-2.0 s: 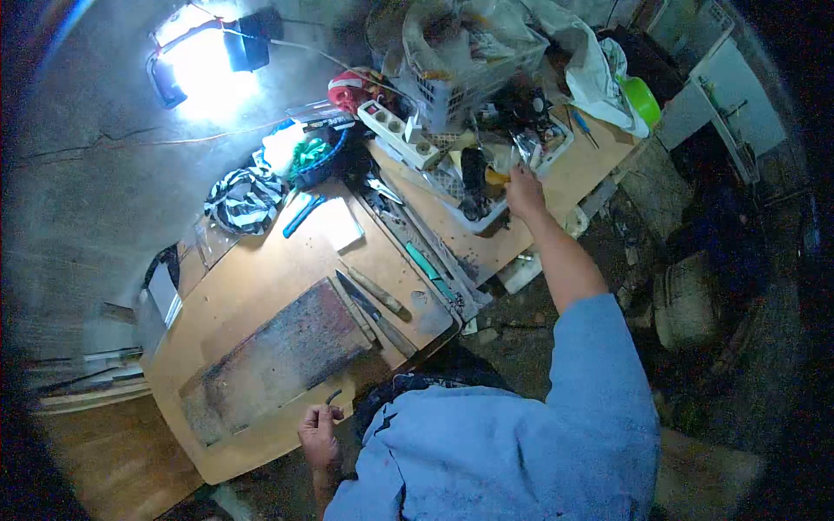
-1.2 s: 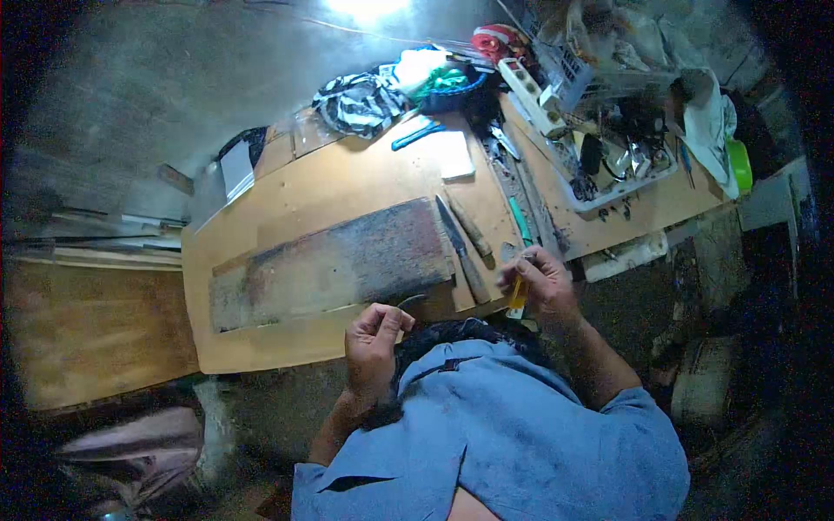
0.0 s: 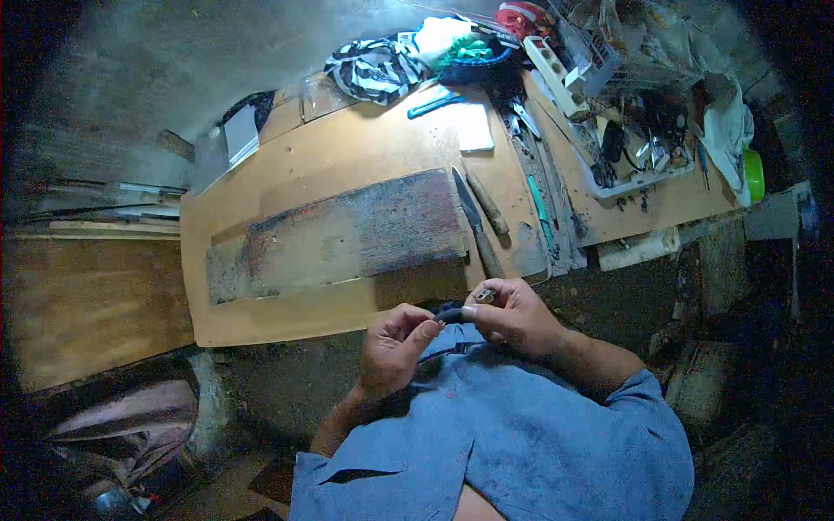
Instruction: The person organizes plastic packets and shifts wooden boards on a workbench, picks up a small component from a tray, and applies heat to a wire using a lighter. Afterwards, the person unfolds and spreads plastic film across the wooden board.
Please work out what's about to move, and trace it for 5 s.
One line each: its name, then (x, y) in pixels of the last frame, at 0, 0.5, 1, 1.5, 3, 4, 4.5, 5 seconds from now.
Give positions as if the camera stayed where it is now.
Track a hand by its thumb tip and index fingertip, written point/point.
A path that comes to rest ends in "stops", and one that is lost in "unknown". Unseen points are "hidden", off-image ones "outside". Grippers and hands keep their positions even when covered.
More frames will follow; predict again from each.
left hand: (428, 319)/(434, 322) (414, 309)/(416, 313) (423, 312)/(421, 318) stops
right hand: (468, 307)/(470, 316) (486, 274)/(472, 289) (472, 282)/(474, 304) (476, 280)/(471, 294) stops

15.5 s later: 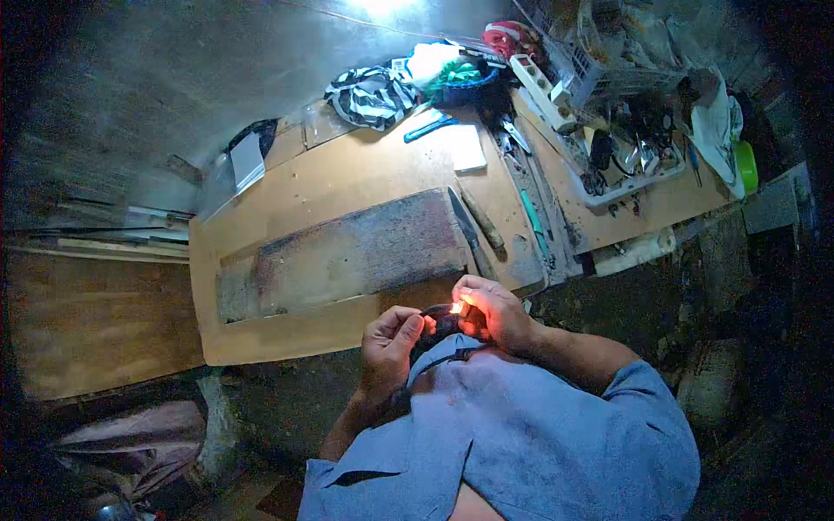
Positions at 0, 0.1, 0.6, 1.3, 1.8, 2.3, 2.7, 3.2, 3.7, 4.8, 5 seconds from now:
yellow lighter: (468, 313) (468, 313) (466, 312) (466, 311) (466, 313) (468, 313) (467, 312) (468, 311) (467, 311) (587, 206) (587, 206)
short curved black wire: (437, 307) (437, 307) (436, 307) (436, 306) (436, 307) (436, 307) (436, 307) (436, 307) hidden (386, 306) (385, 308)
right hand: (463, 292)/(461, 303) (463, 292)/(460, 304) (463, 292)/(460, 305) (463, 290)/(460, 303) (463, 293)/(460, 306) (463, 293)/(460, 306) (463, 293)/(460, 306) (463, 293)/(460, 306) (463, 295)/(461, 306) (582, 207)/(587, 200) (583, 206)/(590, 199)

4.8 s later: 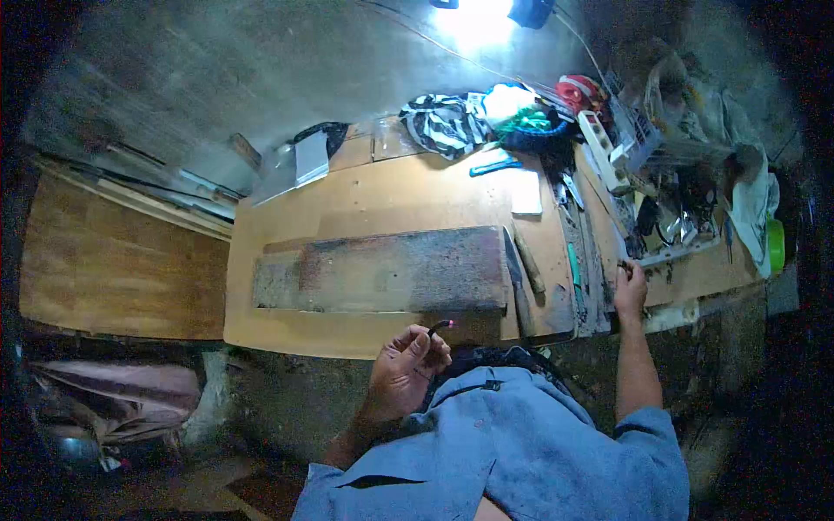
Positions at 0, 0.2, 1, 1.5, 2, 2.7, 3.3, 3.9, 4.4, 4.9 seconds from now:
short curved black wire: (439, 326) (439, 327) (455, 307) (461, 245) (472, 236) stops
clear plastic film sheet: (311, 158) (311, 158) (311, 158) (311, 158) (311, 158) (311, 158) (311, 158) (311, 157) (293, 156) (285, 224)
left hand: (417, 336)/(427, 337) (416, 336)/(429, 337) (437, 316)/(451, 323) (408, 306)/(423, 312) (343, 309)/(351, 310) (281, 272)/(285, 272) (297, 208)/(292, 202) (310, 176)/(311, 165) (274, 162)/(277, 158) (251, 255)/(251, 246)
right hand: (621, 267)/(627, 261) (622, 267)/(630, 261) (505, 300)/(501, 288) (464, 255)/(458, 253) (474, 234)/(482, 237) (469, 312)/(478, 320) (477, 411)/(485, 414) (484, 425)/(489, 430) (489, 437)/(492, 439) (333, 296)/(334, 295)

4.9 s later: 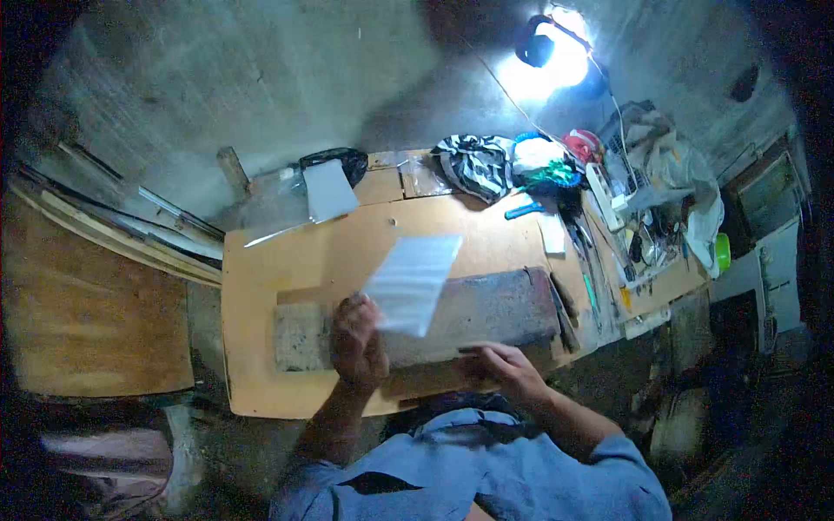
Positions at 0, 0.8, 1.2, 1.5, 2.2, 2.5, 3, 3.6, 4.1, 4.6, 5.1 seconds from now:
clear plastic film sheet: (413, 281) (456, 357) (421, 368) (411, 366) (407, 356) (409, 345) (361, 355) (433, 369) (438, 389) (439, 356) (456, 292)
clear plastic film sheet: hidden hidden hidden hidden hidden hidden hidden hidden hidden (339, 320) (294, 393)
left hand: (372, 323)/(371, 312) (465, 390)/(427, 347) (442, 391)/(422, 355) (429, 385)/(405, 349) (413, 378)/(407, 355) (372, 367)/(381, 352) (343, 375)/(359, 346) (409, 371)/(406, 358) (399, 371)/(407, 377) (317, 361)/(317, 352) (256, 408)/(248, 391)
right hand: (483, 354)/(468, 352) (465, 405)/(465, 396) (467, 412)/(456, 403) (463, 410)/(451, 399) (458, 379)/(458, 375) (475, 348)/(471, 348) (473, 373)/(471, 342) (475, 360)/(462, 360) (464, 373)/(455, 372) (491, 335)/(483, 343) (486, 266)/(478, 259)

